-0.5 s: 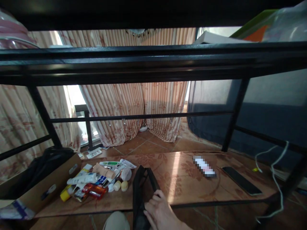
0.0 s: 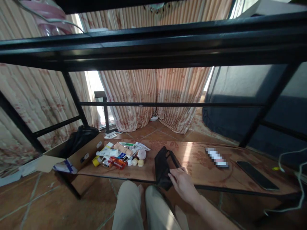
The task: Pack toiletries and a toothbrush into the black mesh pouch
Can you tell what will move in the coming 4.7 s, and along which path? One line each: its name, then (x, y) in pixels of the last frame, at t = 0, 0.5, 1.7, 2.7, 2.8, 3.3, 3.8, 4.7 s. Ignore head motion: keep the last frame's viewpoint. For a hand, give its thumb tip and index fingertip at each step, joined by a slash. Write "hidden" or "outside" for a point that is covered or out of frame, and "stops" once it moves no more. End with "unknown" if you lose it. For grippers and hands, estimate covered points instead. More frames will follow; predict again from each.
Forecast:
black mesh pouch: (166, 167) (166, 164) (165, 165) (161, 156) (161, 155) (161, 156) (162, 159) (164, 157)
right hand: (170, 174)/(170, 179) (168, 170)/(168, 173) (167, 171)/(170, 177) (155, 173)/(158, 174) (154, 173)/(157, 174) (167, 153)/(165, 152) (171, 158)/(167, 156) (164, 149)/(161, 149)

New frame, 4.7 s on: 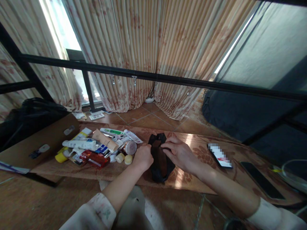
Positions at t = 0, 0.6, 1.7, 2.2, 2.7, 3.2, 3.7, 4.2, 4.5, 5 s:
black mesh pouch: (161, 160) (162, 156) (164, 157) (163, 151) (163, 152) (168, 154) (166, 153) (167, 155) stops
left hand: (147, 154)/(152, 149) (144, 154)/(149, 149) (146, 153)/(150, 148) (172, 168)/(169, 166) (168, 161)/(169, 163) (158, 169)/(163, 170) (159, 165)/(160, 169) (157, 163)/(158, 167) (157, 165)/(159, 166) (156, 159)/(159, 160)
right hand: (164, 150)/(159, 149) (156, 173)/(155, 160) (152, 172)/(151, 165) (153, 168)/(151, 162) (156, 170)/(152, 170) (164, 176)/(162, 171) (166, 177)/(164, 177) (160, 173)/(164, 172) (159, 172)/(161, 175) (157, 171)/(159, 174)

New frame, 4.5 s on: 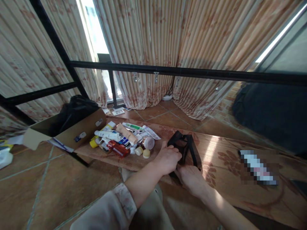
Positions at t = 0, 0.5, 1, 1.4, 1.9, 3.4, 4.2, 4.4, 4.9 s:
small pale yellow jar: (146, 153) (146, 153) (146, 153) (146, 153) hidden (195, 148) hidden hidden hidden
left hand: (175, 162)/(177, 164) (175, 156)/(178, 158) (176, 159)/(179, 161) (175, 159)/(177, 160) (157, 144)/(162, 144) (196, 153)/(194, 142) (180, 148)/(179, 144) (181, 149)/(183, 147) (185, 145)/(187, 145)
right hand: (177, 170)/(178, 173) (174, 168)/(176, 172) (178, 170)/(177, 173) (177, 171)/(176, 173) (170, 168)/(172, 170) unknown

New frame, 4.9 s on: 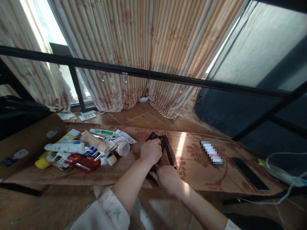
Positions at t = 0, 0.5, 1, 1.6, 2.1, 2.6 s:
white tube with purple logo: (126, 137) (126, 137) (126, 137) (119, 134) stops
left hand: (158, 146)/(161, 145) (160, 147)/(163, 147) (156, 147)/(159, 146) (134, 145)/(125, 136) (129, 143)/(130, 138) (130, 142)/(131, 140)
right hand: (151, 173)/(156, 171) (156, 165)/(155, 161) (155, 167)/(157, 160) stops

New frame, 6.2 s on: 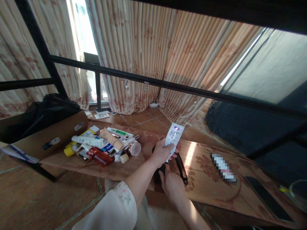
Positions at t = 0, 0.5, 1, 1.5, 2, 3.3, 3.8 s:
left hand: (175, 145)/(175, 144) (173, 142)/(171, 145) (167, 138)/(169, 144) (166, 137)/(170, 145) (165, 138)/(170, 147) (165, 137)/(171, 143) (166, 138)/(173, 140)

